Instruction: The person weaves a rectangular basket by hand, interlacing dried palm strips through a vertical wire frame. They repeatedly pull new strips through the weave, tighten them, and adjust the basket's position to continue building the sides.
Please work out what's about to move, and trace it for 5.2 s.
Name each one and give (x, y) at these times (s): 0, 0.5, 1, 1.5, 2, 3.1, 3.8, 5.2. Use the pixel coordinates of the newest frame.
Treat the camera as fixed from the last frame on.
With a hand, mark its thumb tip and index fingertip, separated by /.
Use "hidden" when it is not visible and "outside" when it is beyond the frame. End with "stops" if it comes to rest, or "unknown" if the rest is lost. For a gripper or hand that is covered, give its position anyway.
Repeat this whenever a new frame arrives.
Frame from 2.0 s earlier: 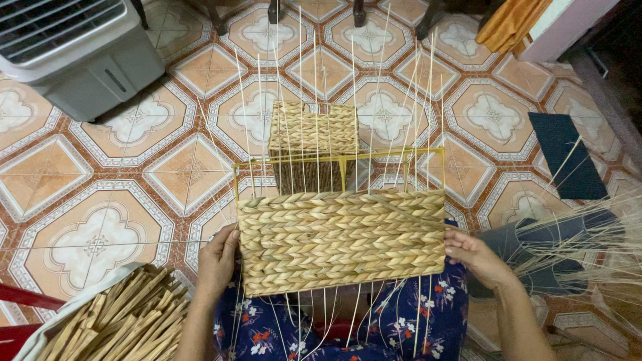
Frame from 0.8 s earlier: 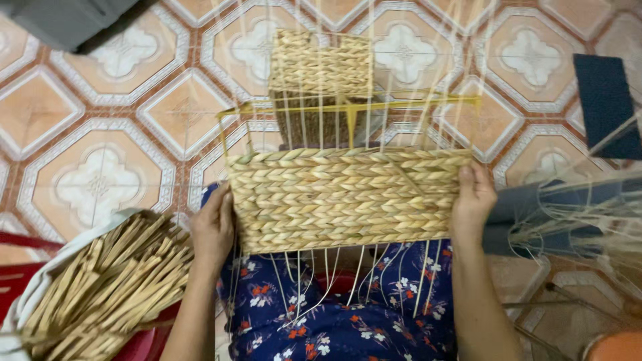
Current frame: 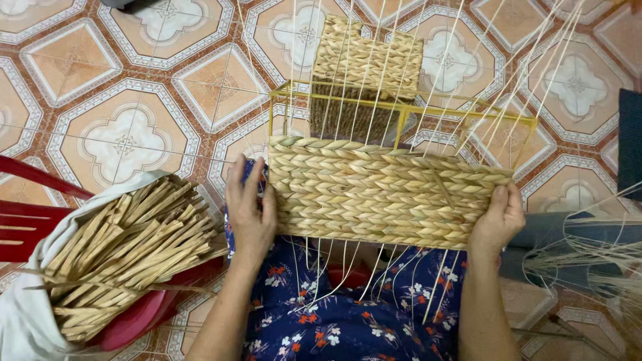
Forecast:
partly woven basket on yellow wire frame: (383, 186) (386, 180) (392, 174) (391, 171) (391, 179) (373, 180) (368, 186) (367, 173)
long dried palm strip: hidden hidden hidden hidden (215, 183) (573, 258) (526, 289) hidden
left hand: (265, 187)/(255, 156) (124, 214)/(118, 204) (152, 208)/(142, 201) (154, 200)/(152, 197) (299, 132)/(292, 124) (265, 138)/(270, 141) (258, 150)/(264, 153) (263, 136)/(257, 126)
right hand: (502, 187)/(499, 177) (497, 181)/(495, 169) (503, 181)/(503, 169) (496, 181)/(494, 169) (489, 180)/(490, 169) (608, 222)/(606, 219) (493, 185)/(491, 181) unknown

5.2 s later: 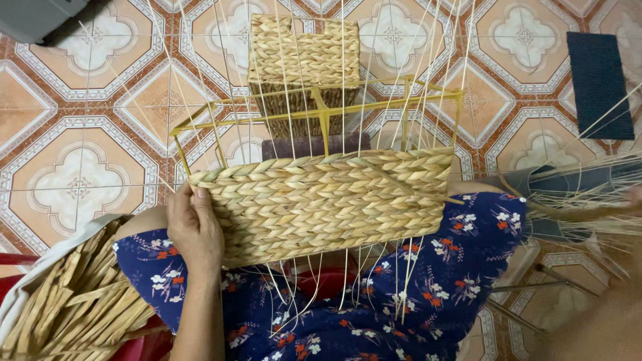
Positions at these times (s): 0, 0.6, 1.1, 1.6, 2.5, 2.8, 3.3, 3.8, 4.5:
partly woven basket on yellow wire frame: (323, 197) (326, 183) stops
long dried palm strip: hidden (478, 161) (472, 158) (473, 163) (477, 168) (406, 163) (410, 159) (499, 152) (499, 71)
left hand: (199, 187)/(192, 177) (368, 140)/(364, 131) (365, 150)/(359, 149) (360, 139)/(354, 139) (370, 142)/(372, 141) (378, 139)/(374, 146) (363, 119)/(361, 120) (389, 143)/(387, 142) (384, 139)/(382, 137)

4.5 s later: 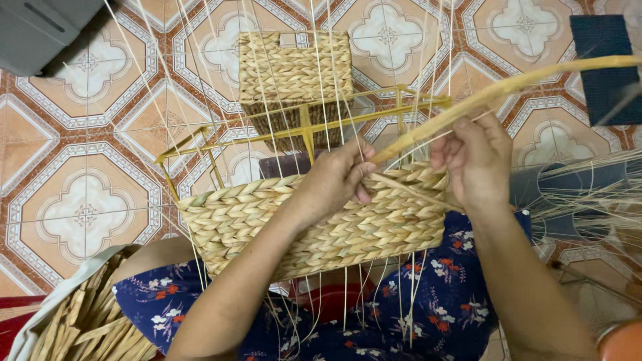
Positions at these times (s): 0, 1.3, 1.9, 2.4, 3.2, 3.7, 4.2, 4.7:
partly woven basket on yellow wire frame: (313, 213) (320, 216) (320, 211) (319, 217) (317, 203) (322, 227) (321, 231) (350, 198)
long dried palm strip: (492, 92) (424, 164) (504, 191) (430, 179) (430, 164) (429, 186) (432, 176) (453, 163)
left hand: (374, 166)/(372, 163) (398, 162)/(394, 167) (388, 150)/(391, 147) (397, 158)/(400, 155) (224, 177)/(202, 156) (198, 243)/(190, 225) (186, 264)/(172, 244) (73, 336)/(57, 335)
right hand: (446, 129)/(440, 130) (442, 164)/(435, 153) (404, 149)/(401, 142) (421, 156)/(427, 143) (436, 152)/(443, 146) (442, 174)/(447, 172) (447, 166)/(454, 165) (466, 160)/(466, 166)

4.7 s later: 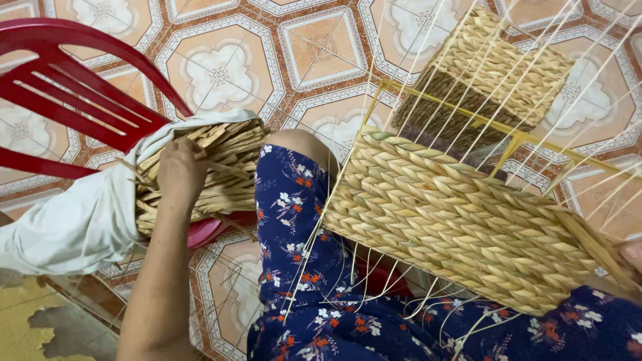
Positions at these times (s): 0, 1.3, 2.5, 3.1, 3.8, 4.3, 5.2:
partly woven basket on yellow wire frame: (456, 209) (461, 220) (447, 211) (459, 203) (555, 182) (555, 182) (518, 184)
finished woven basket with handle cutout: (492, 82) (492, 82) (495, 83) (486, 101) (511, 95) stops
long dried palm strip: (594, 246) (603, 257) (575, 249) (583, 229) outside stops
long dried palm strip: (213, 165) (398, 65) (435, 75) (421, 79) (487, 114) outside outside
left hand: (205, 156)/(197, 148) (393, 75)/(380, 77) (436, 92)/(436, 80) (419, 100)/(421, 87) (480, 123)/(506, 72) (539, 233)/(582, 216) (584, 188)/(587, 181)
right hand: (609, 252)/(601, 258) (613, 257)/(608, 257) (588, 264)/(594, 265) (596, 248)/(599, 251) (608, 240)/(620, 213) outside (603, 207)/(605, 200)

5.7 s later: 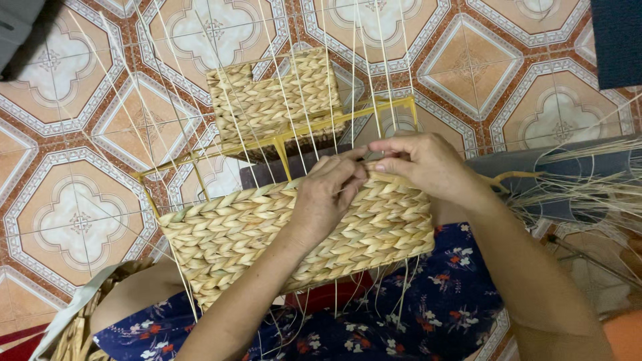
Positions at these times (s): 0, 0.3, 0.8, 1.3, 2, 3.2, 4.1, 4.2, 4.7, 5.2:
partly woven basket on yellow wire frame: (296, 223) (294, 222) (293, 224) (299, 227) (295, 220) (311, 212) stops
long dried palm strip: (499, 178) (474, 174) (389, 178) (515, 190) (405, 114) (436, 142) stops
long dried palm strip: (492, 183) (478, 188) (478, 164) (475, 99) (432, 180) (465, 187) stops
dark purple stool: (281, 170) (281, 170) (281, 170) (281, 170) (281, 170) hidden hidden hidden (324, 269) (328, 261)
left hand: (367, 180)/(361, 179) (361, 161)/(357, 159) (357, 156)/(360, 154) (379, 156)/(374, 158) (374, 150)/(374, 154) (301, 341)/(328, 311) (287, 341)/(293, 321) outside/(289, 350) (277, 297)/(266, 285) (297, 255)/(293, 235)
right hand: (380, 168)/(375, 153) (376, 167)/(384, 157) (405, 192)/(411, 180) (405, 161)/(401, 153) (438, 116)/(428, 123) (419, 323)/(385, 296) (383, 292)/(371, 269) (395, 329)/(372, 307) (362, 248)/(355, 232) (356, 220)/(356, 202)

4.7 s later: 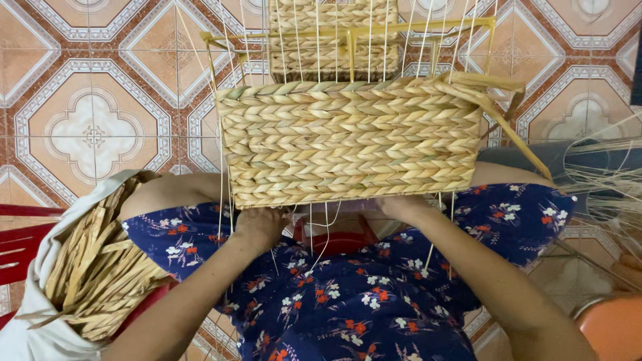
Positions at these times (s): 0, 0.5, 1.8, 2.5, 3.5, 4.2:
partly woven basket on yellow wire frame: (349, 134) (349, 134) (349, 134) (349, 134) (349, 134) (330, 118)
finished woven basket with handle cutout: (333, 35) (333, 35) (333, 35) (331, 36) (342, 17) (342, 17)
long dried palm strip: (488, 80) (488, 80) (488, 80) (488, 80) (488, 80) (442, 82)
long dried palm strip: (507, 127) (507, 127) (507, 127) (507, 127) (507, 127) (446, 92)
left hand: (290, 221)/(279, 211) (317, 182)/(316, 164) (199, 78)/(200, 71) (263, 84)/(271, 76) (162, 44)/(140, 23) (429, 43)/(430, 22)
right hand: (378, 191)/(373, 176) (375, 169)/(376, 153) (502, 54)/(498, 48) (418, 104)/(415, 101) (522, 48)/(520, 42) (449, 99)/(462, 79)

